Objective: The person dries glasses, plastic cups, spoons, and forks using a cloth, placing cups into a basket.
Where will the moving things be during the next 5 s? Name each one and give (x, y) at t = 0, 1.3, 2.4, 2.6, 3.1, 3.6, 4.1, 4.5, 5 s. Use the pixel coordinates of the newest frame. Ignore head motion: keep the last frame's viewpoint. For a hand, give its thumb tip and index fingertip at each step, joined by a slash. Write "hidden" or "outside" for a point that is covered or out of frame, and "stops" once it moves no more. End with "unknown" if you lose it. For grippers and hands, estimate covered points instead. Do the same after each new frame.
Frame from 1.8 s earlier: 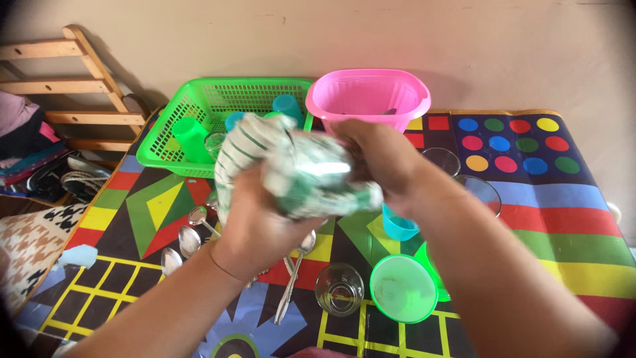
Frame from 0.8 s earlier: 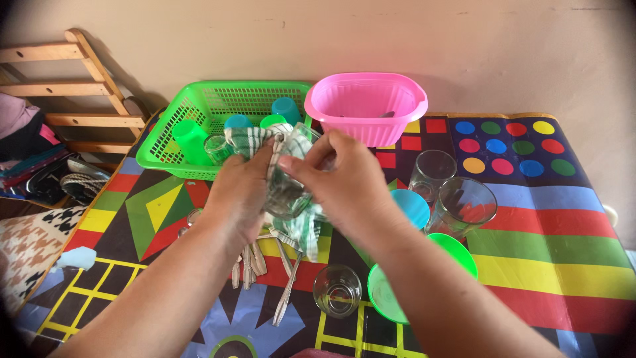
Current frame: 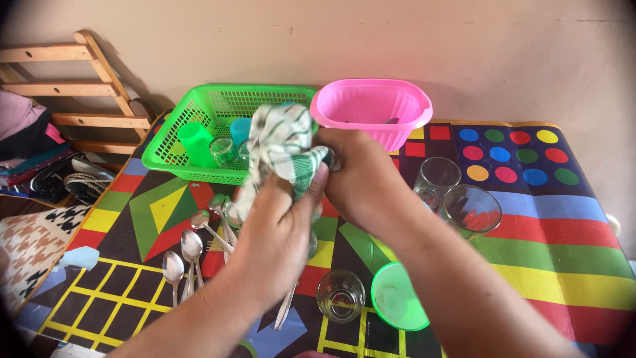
green and white checked cloth: (280, 154) (283, 177) (261, 167) (282, 163) (312, 203) (315, 197) (305, 186) (226, 235) (237, 213)
clear drinking glass: (320, 157) (254, 230) (325, 194) (290, 210) (340, 120) (353, 106) (353, 137) (315, 137) (257, 140)
left hand: (317, 163)/(318, 153) (288, 185)/(301, 181) (268, 173)/(289, 160) (288, 137)/(300, 146) (304, 182)/(322, 178) (297, 161)/(326, 160) (291, 170)/(310, 166) (246, 184)/(212, 145) (262, 148)/(238, 124)
right hand: (302, 167)/(291, 151) (300, 194)/(292, 215) (350, 129)/(281, 130) (266, 175)/(279, 155) (294, 119)/(368, 83) (300, 108)/(361, 69) (342, 112)/(370, 115) (333, 104)/(315, 116) (289, 109)/(265, 126)

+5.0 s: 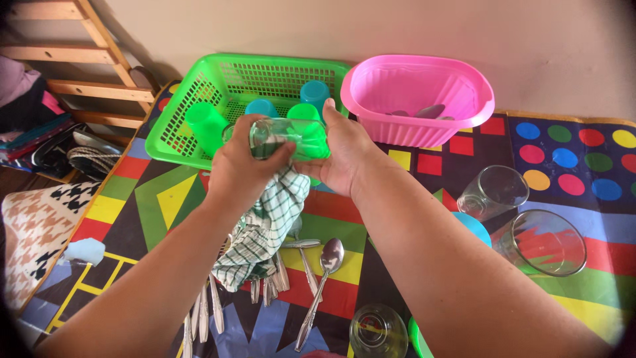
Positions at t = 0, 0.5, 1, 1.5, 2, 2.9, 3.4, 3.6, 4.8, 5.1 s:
green and white checked cloth: (263, 227) (273, 224) (275, 227) (216, 211) (199, 253) (283, 243) (222, 224) (245, 246) (182, 237) (196, 236)
clear drinking glass: (288, 139) (310, 141) (307, 144) stops
metal spoon: hidden hidden hidden hidden hidden hidden hidden hidden (286, 183) (309, 216)
bunch of metal spoons and forks: (243, 283) (243, 283) (243, 283) (243, 283) (243, 283) (294, 274) (287, 279) (285, 273) (274, 349) (274, 349)
metal spoon: (321, 286) (321, 286) (321, 286) (321, 286) (313, 327) (362, 240) (380, 253) stops
left hand: (295, 149)/(265, 118) (323, 156)/(300, 119) (316, 152)/(298, 137) (187, 202)/(191, 180) (164, 242)/(150, 204) (254, 225)/(256, 223) (210, 211)/(212, 214) (243, 232)/(248, 231) (92, 223)/(117, 217) (127, 206)/(151, 199)
right hand: (329, 100)/(297, 119) (341, 114)/(332, 140) (320, 137)/(315, 143) (360, 190)/(345, 188) (316, 267)/(310, 243) (362, 244)/(358, 219) (294, 227)/(284, 215) (303, 224)/(293, 212) (327, 208)/(324, 194) (346, 229)/(343, 219)

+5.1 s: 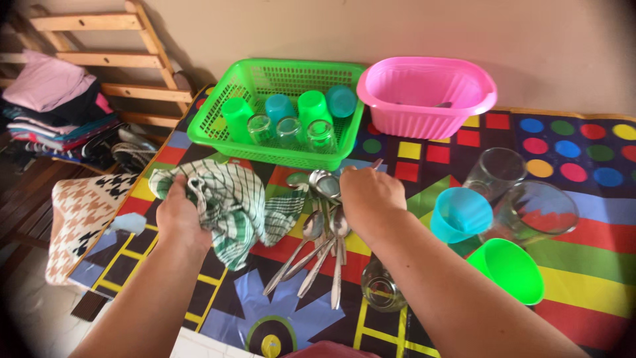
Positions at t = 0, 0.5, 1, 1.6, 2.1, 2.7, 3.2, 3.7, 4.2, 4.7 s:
green and white checked cloth: (231, 204) (263, 225) (267, 229) (269, 192) (275, 136) (293, 143) (309, 155) (310, 166) (304, 179) (305, 181)
metal spoon: (328, 186) (329, 194) (324, 188) (306, 141) (288, 131) (294, 122) (308, 140) (323, 160) (337, 179) (357, 175)
left hand: (178, 173)/(195, 170) (241, 193)/(257, 199) (251, 199)/(267, 209) (239, 169)/(275, 171) (284, 116)/(290, 116) (303, 151)/(306, 133) (302, 151)/(306, 149) (299, 148)/(312, 148) (297, 145)/(300, 133) (288, 153)/(298, 143)
right hand: (360, 197)/(358, 190) (356, 192)/(355, 184) (357, 191)/(356, 180) (323, 199)/(326, 186) (315, 198)/(310, 185) (320, 193)/(316, 160) (329, 198)/(322, 188) (331, 201)/(329, 197) (352, 188)/(346, 193) (374, 177)/(374, 184)

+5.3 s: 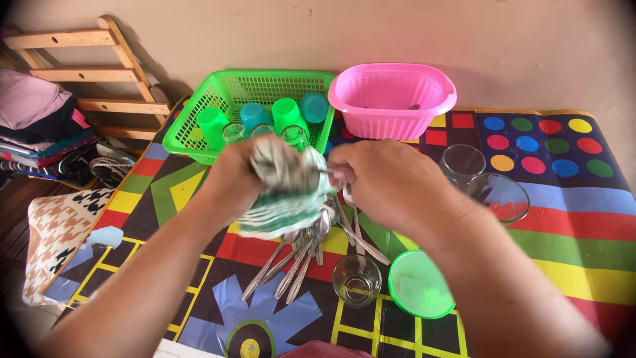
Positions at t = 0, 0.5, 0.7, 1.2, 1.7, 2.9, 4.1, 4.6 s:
green and white checked cloth: (286, 189) (307, 149) (305, 158) (287, 169) (275, 169) (315, 158) (273, 148) (292, 140)
metal spoon: (323, 171) (282, 118) (284, 128) (289, 151) (294, 174) (284, 107) (285, 172) (261, 118)
left hand: (280, 179)/(294, 163) (292, 138)/(309, 141) (294, 138)/(307, 142) (283, 131)/(296, 136) (263, 119)/(269, 121) (302, 142)/(312, 149) (230, 111)/(247, 108) (273, 128)/(282, 120)
right hand: (334, 168)/(335, 174) (316, 182)/(316, 183) (310, 184)/(309, 195) (316, 179)/(315, 186) (317, 192)/(309, 203) (311, 176)/(303, 193) (300, 202)/(304, 201) (296, 168)/(298, 189)

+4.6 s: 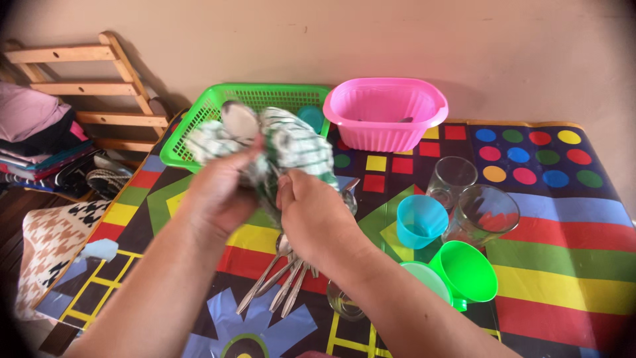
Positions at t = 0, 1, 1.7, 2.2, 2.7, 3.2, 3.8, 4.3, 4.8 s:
green and white checked cloth: (278, 149) (266, 156) (254, 170) (259, 168) (284, 130) (283, 168) (270, 186) (303, 155) (309, 203)
metal spoon: (245, 129) (256, 118) (262, 155) (266, 180) hidden hidden (294, 179) (280, 101) (328, 99)
left hand: (259, 138)/(268, 129) (258, 134)/(261, 128) (228, 137)/(254, 146) (223, 128)/(238, 144) (275, 133)/(266, 108) (280, 138)/(291, 142) (269, 131)/(261, 132) (292, 140)/(298, 138) (320, 155)/(323, 160)
right hand: (281, 177)/(285, 197) (294, 207)/(294, 193) (288, 211)/(291, 221) (292, 216)/(298, 232) (320, 175)/(315, 195) (312, 207)/(317, 211) (310, 192)/(315, 207) (310, 191)/(311, 196) (342, 108)/(337, 116)

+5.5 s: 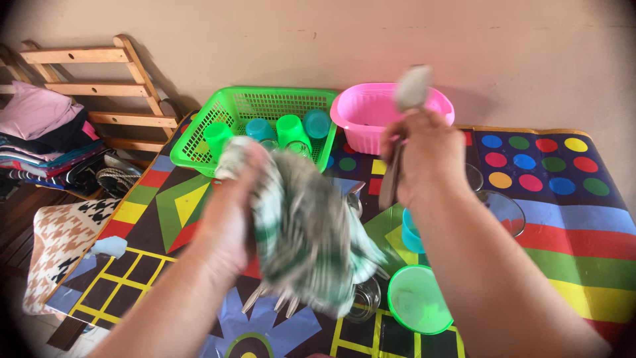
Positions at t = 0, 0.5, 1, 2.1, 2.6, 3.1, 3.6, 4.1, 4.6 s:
green and white checked cloth: (303, 229) (263, 129) (261, 133) (264, 129) (284, 161) (328, 225) (342, 189) (354, 178) (167, 154)
metal spoon: (402, 129) (292, 164) (294, 159) hidden hidden (385, 127) (373, 109) (408, 123) hidden
left hand: (255, 144)/(281, 159) (261, 100)/(258, 102) (266, 108)/(270, 119) (252, 102)/(252, 98) (283, 116)/(294, 125) (343, 183)/(356, 183) (344, 129)/(352, 143) (341, 124)/(355, 134) (120, 94)/(159, 107)
right hand: (409, 110)/(404, 107) (299, 173)/(293, 183) (301, 188)/(295, 198) (298, 162)/(298, 175) (310, 170)/(317, 183) (400, 96)/(382, 107) (351, 126)/(344, 136) (373, 122)/(359, 132) (320, 157)/(317, 165)

